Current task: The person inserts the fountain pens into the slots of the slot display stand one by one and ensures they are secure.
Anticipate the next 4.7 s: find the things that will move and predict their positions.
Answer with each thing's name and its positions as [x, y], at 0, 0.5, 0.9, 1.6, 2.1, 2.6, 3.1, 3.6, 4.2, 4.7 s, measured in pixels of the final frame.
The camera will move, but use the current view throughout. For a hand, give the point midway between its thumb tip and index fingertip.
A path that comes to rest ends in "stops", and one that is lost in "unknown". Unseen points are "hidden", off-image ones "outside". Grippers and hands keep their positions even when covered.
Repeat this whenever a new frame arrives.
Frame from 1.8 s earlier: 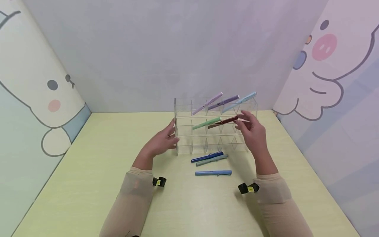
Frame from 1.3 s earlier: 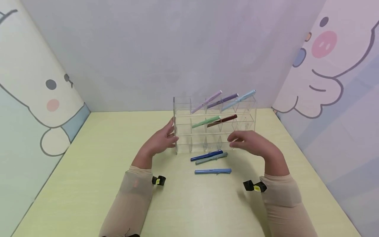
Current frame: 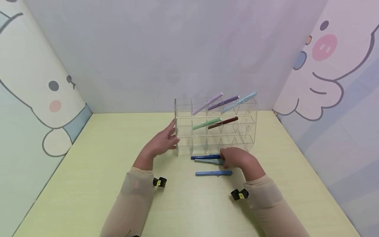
gray-green fountain pen: [210, 161] [209, 157] [220, 145] [256, 117] [244, 120] [239, 122] stops
right hand: [225, 166] [223, 156] [228, 140] [273, 111] [259, 115] [253, 117] [251, 117] [252, 117] [253, 115] [244, 130]

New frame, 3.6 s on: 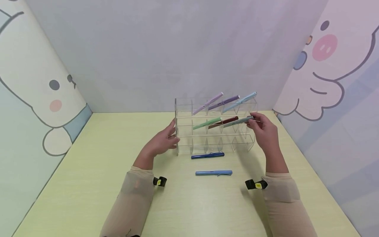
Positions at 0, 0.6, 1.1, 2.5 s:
right hand: [252, 117] [254, 115] [244, 130] [225, 169]

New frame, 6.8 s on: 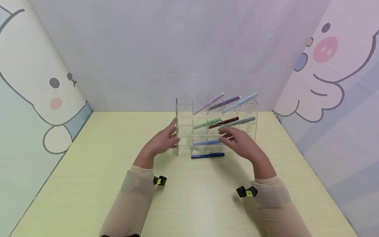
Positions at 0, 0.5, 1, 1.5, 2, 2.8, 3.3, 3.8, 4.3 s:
dark blue fountain pen: [208, 155] [208, 155] [208, 156] [211, 160] [215, 161] [227, 152] [238, 142] [239, 138] [226, 142]
right hand: [220, 137] [225, 158] [221, 161] [223, 167] [228, 164] [236, 145] [248, 138] [248, 135] [236, 142]

